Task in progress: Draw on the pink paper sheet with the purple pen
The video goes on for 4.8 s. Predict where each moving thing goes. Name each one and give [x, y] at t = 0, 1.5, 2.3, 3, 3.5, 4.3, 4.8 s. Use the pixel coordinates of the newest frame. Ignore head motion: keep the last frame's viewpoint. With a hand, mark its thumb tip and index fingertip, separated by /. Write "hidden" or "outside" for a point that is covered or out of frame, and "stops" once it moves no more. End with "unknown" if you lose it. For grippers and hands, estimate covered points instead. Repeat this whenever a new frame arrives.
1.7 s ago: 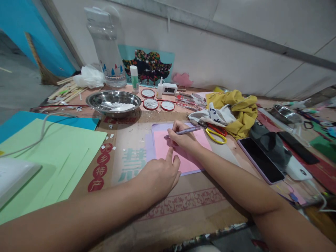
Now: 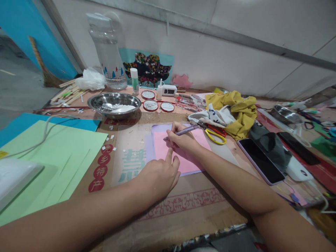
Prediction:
purple pen: [184, 131] [191, 128] [174, 147] [176, 149] [192, 126] [185, 131] [184, 131]
left hand: [177, 172]/[174, 162] [178, 171]/[174, 160] [174, 173]/[173, 168] [175, 173]/[173, 168] [177, 172]/[175, 159] stops
right hand: [165, 130]/[173, 134] [191, 121]/[188, 118] [166, 142]/[160, 141] [167, 142]/[162, 142] [179, 118]/[176, 121] [166, 130]/[173, 132] [165, 130]/[173, 132]

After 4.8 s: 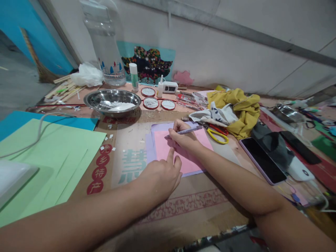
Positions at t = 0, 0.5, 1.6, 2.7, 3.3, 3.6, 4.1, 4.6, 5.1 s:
purple pen: [186, 131] [186, 130] [185, 131] [187, 128] [247, 106] [209, 123] [186, 133] stops
right hand: [166, 129]/[175, 131] [167, 130]/[175, 132] [167, 130]/[175, 132] [170, 133]/[178, 133] [217, 93]/[215, 106] [182, 122]/[190, 124] [167, 135]/[176, 136] stops

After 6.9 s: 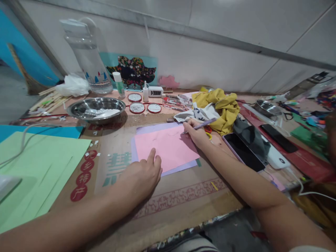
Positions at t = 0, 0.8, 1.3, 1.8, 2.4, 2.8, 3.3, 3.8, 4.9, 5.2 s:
purple pen: [202, 125] [185, 121] [184, 115] [179, 122] [165, 149] [162, 149] [159, 146] [159, 145] [158, 131] [182, 122]
left hand: [157, 169]/[156, 161] [179, 179]/[177, 159] [181, 179]/[178, 159] [176, 175]/[175, 157] [167, 169]/[166, 157] [167, 171]/[163, 163] [168, 171]/[164, 160] [169, 170]/[163, 159] [168, 171]/[168, 153] [167, 172]/[168, 155]
right hand: [184, 122]/[188, 130] [172, 123]/[171, 119] [173, 115]/[171, 120] [172, 117]/[171, 116] [155, 143]/[152, 140] [154, 143]/[149, 143] [152, 141]/[148, 142] [151, 139]/[147, 140] [158, 121]/[149, 122] [170, 114]/[165, 122]

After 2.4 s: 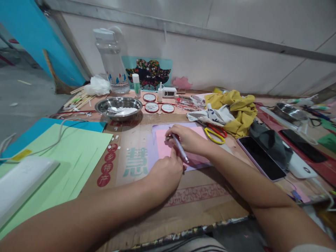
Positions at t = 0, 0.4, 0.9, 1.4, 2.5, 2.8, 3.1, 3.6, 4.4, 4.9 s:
purple pen: [180, 147] [176, 147] [173, 145] [173, 143] [173, 130] [197, 122] [187, 127] [176, 141] [182, 129] [182, 131]
right hand: [170, 140]/[167, 138] [169, 141]/[163, 141] [166, 139]/[162, 140] [166, 137]/[162, 138] [174, 120]/[165, 121] [185, 114]/[180, 121] [179, 122]/[178, 120] [167, 135]/[162, 135] [172, 121]/[163, 128] [167, 127]/[173, 128]

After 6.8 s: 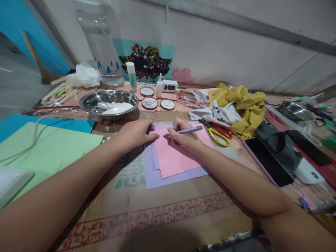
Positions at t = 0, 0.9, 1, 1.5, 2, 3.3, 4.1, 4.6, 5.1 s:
purple pen: [185, 131] [185, 131] [185, 131] [184, 131] [187, 130] [185, 129] [230, 112] [223, 119] [194, 138]
left hand: [159, 135]/[151, 132] [159, 135]/[151, 132] [159, 135]/[151, 132] [158, 136]/[151, 132] [159, 136]/[152, 132] [159, 136]/[151, 132] [160, 139]/[152, 134] [159, 137]/[149, 138] [161, 138]/[151, 139]
right hand: [166, 128]/[175, 132] [166, 128]/[175, 132] [166, 127]/[175, 132] [166, 128]/[175, 132] [166, 129]/[175, 133] [167, 132]/[176, 134] [209, 100]/[212, 110] [201, 108]/[202, 117] [170, 136]/[181, 136]

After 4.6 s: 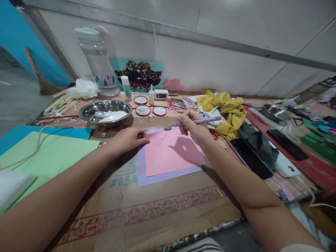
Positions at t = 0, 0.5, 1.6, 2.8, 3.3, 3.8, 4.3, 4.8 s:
purple pen: [200, 122] [179, 139] [175, 137] [173, 138] [173, 138] [174, 137] [178, 136] [174, 138]
right hand: [181, 114]/[184, 121] [158, 138]/[168, 138] [159, 139]/[166, 140] [156, 139]/[164, 141] [156, 139]/[164, 141] [159, 140]/[165, 141] [158, 136]/[166, 139] [157, 138]/[164, 140]

